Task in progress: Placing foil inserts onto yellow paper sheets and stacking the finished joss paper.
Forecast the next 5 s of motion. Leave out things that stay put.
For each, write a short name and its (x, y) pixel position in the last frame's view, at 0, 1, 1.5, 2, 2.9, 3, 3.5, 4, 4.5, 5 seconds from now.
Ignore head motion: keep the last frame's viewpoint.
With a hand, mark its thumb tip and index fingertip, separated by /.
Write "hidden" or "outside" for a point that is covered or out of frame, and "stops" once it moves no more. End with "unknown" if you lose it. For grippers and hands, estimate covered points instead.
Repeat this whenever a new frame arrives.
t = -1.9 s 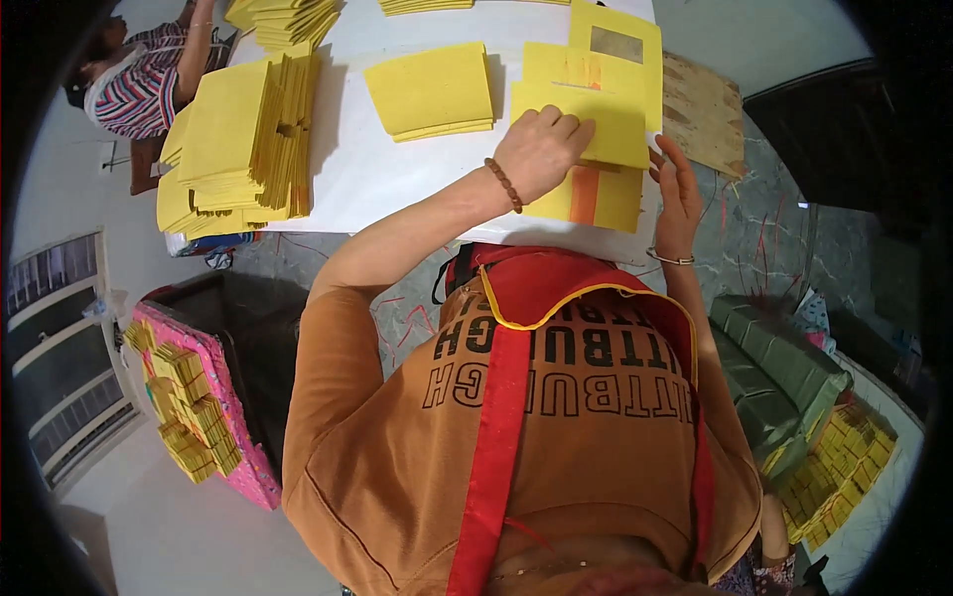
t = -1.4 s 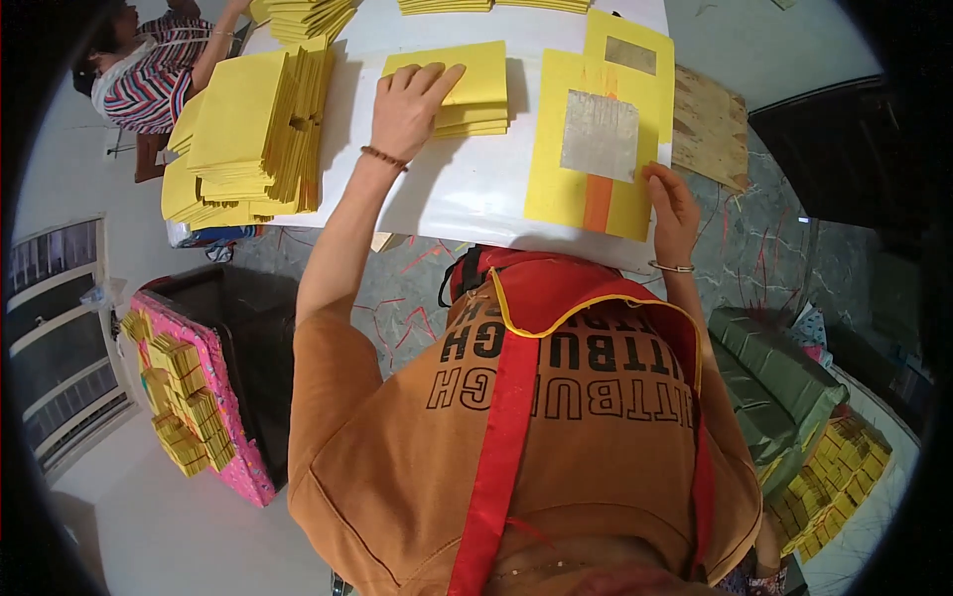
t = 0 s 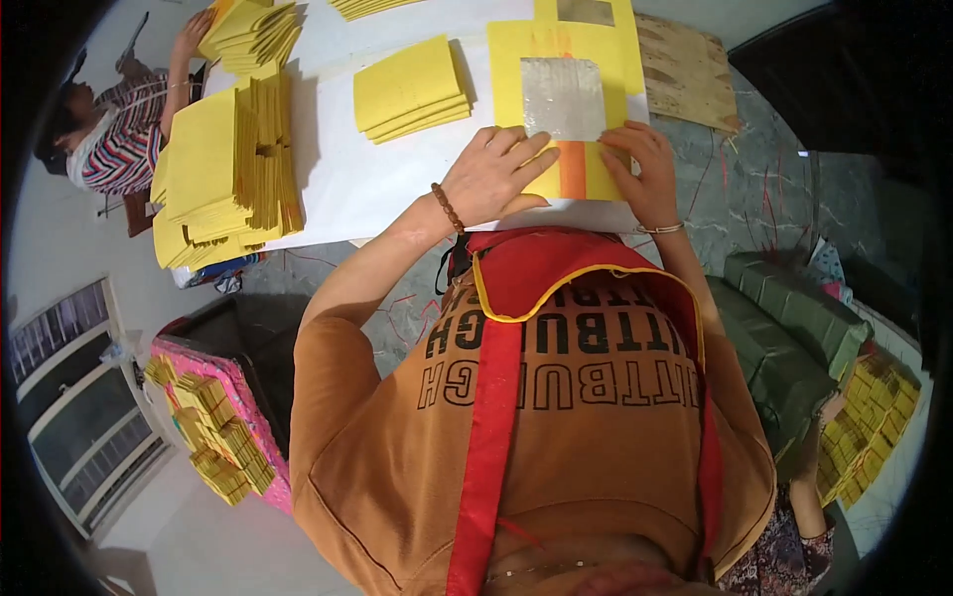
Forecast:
yellow joss paper bundle: (563, 107) (564, 107) (562, 102) (564, 104) (556, 109) (557, 109) (563, 109) (557, 110) (557, 112) (491, 70)
left hand: (543, 196)/(556, 150) (534, 163)/(529, 164) (529, 161)/(531, 162) (493, 145)/(522, 114) (507, 116)/(499, 134) (508, 116)/(496, 137) (561, 165)/(564, 115) (564, 190)/(567, 131) (547, 163)/(567, 127) (472, 104)/(489, 64)
right hand: (609, 153)/(608, 140) (645, 135)/(611, 142) (615, 152)/(613, 137) (608, 148)/(614, 125) (594, 133)/(607, 95) (594, 131)/(605, 96) (594, 129)/(605, 97) (570, 195)/(583, 141) (577, 203)/(571, 162) (614, 173)/(637, 125)

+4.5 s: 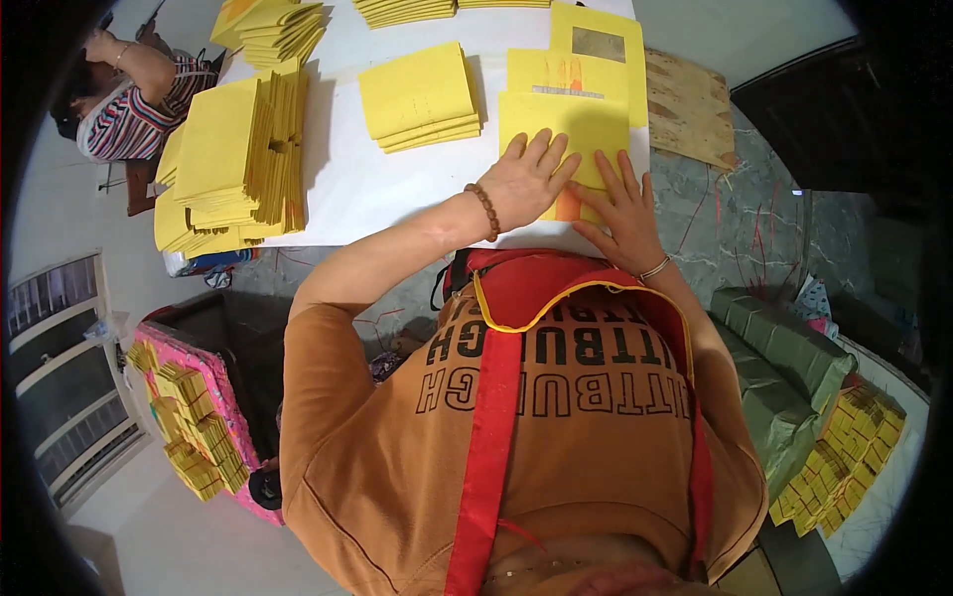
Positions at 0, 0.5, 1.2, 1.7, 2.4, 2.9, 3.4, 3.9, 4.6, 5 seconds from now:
yellow joss paper bundle: (566, 137) (511, 90) (429, 99) (429, 98) (417, 89) stops
yellow joss paper bundle: hidden (563, 140) (563, 140) (563, 140) (569, 135) (575, 130) (574, 128) (577, 125) (576, 145) (565, 133)
left hand: (550, 185)/(573, 153) (486, 122)/(507, 85) (423, 126)/(437, 98) (423, 142)/(437, 98) (546, 218)/(560, 190) (542, 176)/(537, 174) (539, 174)/(533, 175) (536, 181)/(537, 167) (515, 163)/(513, 156) (510, 140)/(501, 147)
right hand: (575, 226)/(573, 186) (614, 199)/(639, 155) (607, 197)/(605, 177) (600, 192)/(599, 173) (602, 187)/(596, 173) (641, 171)/(607, 165) (637, 174)/(607, 164) (611, 175)/(607, 161) (603, 191)/(611, 164) (602, 162)/(610, 128)

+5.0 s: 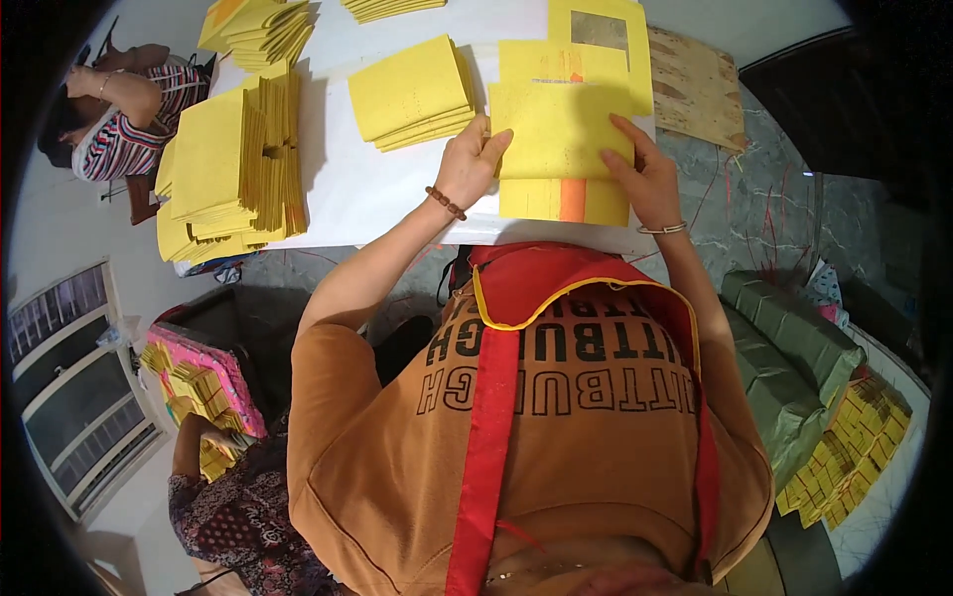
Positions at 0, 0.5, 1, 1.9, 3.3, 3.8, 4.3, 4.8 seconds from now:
yellow joss paper bundle: (561, 131) (562, 130) (562, 130) (554, 127) (410, 91) (403, 85) stops
left hand: (507, 136)/(499, 142) (518, 135)/(503, 104) (572, 196)/(573, 138) (526, 138)/(548, 104) (428, 129)/(419, 87) (521, 204)/(528, 151) (534, 205)/(536, 189) (526, 184)/(524, 180)
right hand: (603, 156)/(612, 119) (602, 152)/(610, 120) (603, 160)/(616, 129) (649, 168)/(644, 148) (604, 170)/(599, 155) (602, 170)/(598, 156) (624, 160)/(604, 153) (634, 153)/(605, 148)

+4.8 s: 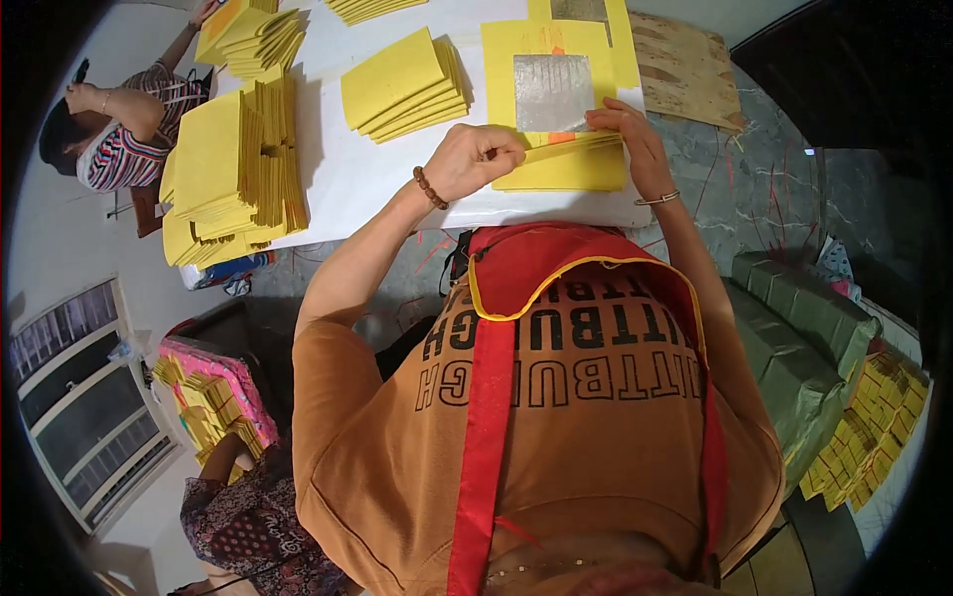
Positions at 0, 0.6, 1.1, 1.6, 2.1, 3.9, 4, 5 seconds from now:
yellow joss paper bundle: (552, 97) (551, 97) (556, 93) (558, 114) (547, 100) (374, 64) (378, 71) (392, 74)
left hand: (516, 158)/(514, 156) (517, 155)/(518, 161) (505, 142)/(516, 120) (497, 135)/(493, 133) (499, 106)/(494, 111) (377, 85)/(384, 54) (383, 91)/(391, 60) (413, 120)/(408, 66)
right hand: (622, 120)/(593, 119) (627, 128)/(593, 119) (603, 133)/(600, 113) (606, 153)/(608, 127) (594, 115)/(599, 86) (620, 115)/(617, 103) (620, 115)/(617, 103) (607, 132)/(609, 112)

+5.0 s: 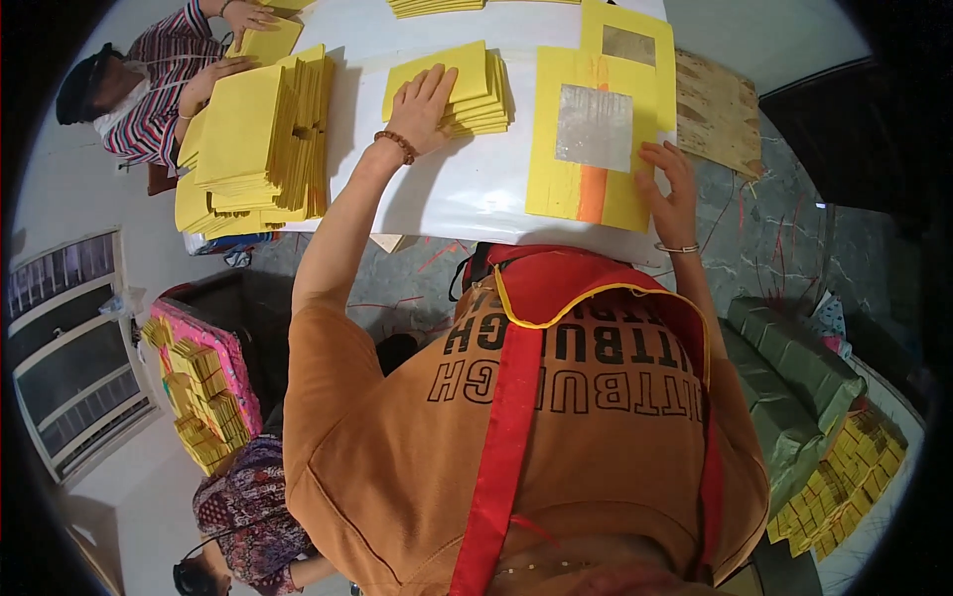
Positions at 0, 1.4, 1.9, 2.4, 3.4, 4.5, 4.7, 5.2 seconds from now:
yellow joss paper bundle: (593, 134) (591, 127) (594, 119) (588, 134) (592, 132) (594, 133) (591, 128) (434, 76)
left hand: (450, 126)/(454, 71) (557, 177)/(557, 178) (534, 162)/(557, 139) (538, 153)/(534, 155) (559, 141)/(555, 91) (583, 179)/(609, 141) (581, 164)/(602, 124) (417, 104)/(438, 70)
right hand: (639, 173)/(644, 153) (647, 168)/(637, 161) (636, 178)/(637, 165) (638, 175)/(643, 157) (633, 149)/(637, 139) (634, 165)/(644, 139) (662, 154)/(656, 134) (661, 160)/(655, 146)

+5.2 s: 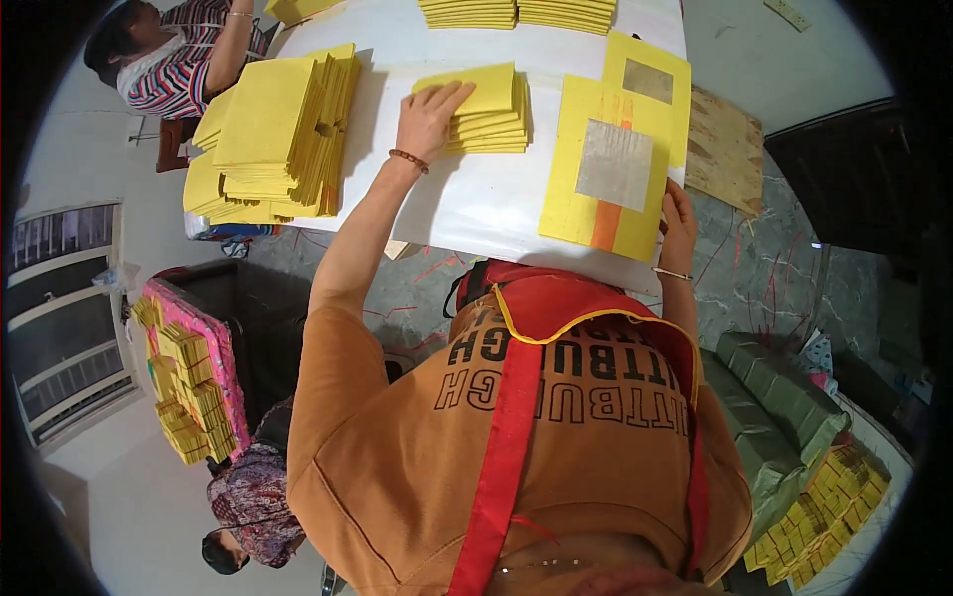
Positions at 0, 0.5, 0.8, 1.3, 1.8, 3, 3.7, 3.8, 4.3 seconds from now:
left hand: (443, 114)/(469, 84) (463, 146)/(477, 101) (466, 143)/(470, 86) (519, 165)/(533, 120) (568, 231)/(580, 212) (562, 207)/(575, 187) (563, 157)/(556, 161) (562, 151)/(554, 160) (563, 146)/(547, 135)
right hand: (671, 195)/(666, 181) (669, 195)/(665, 184) (668, 198)/(670, 181) (641, 203)/(649, 185) (651, 197)/(648, 183) (635, 211)/(637, 191) (642, 180)/(645, 168) (643, 169)/(655, 152) (637, 165)/(652, 147)

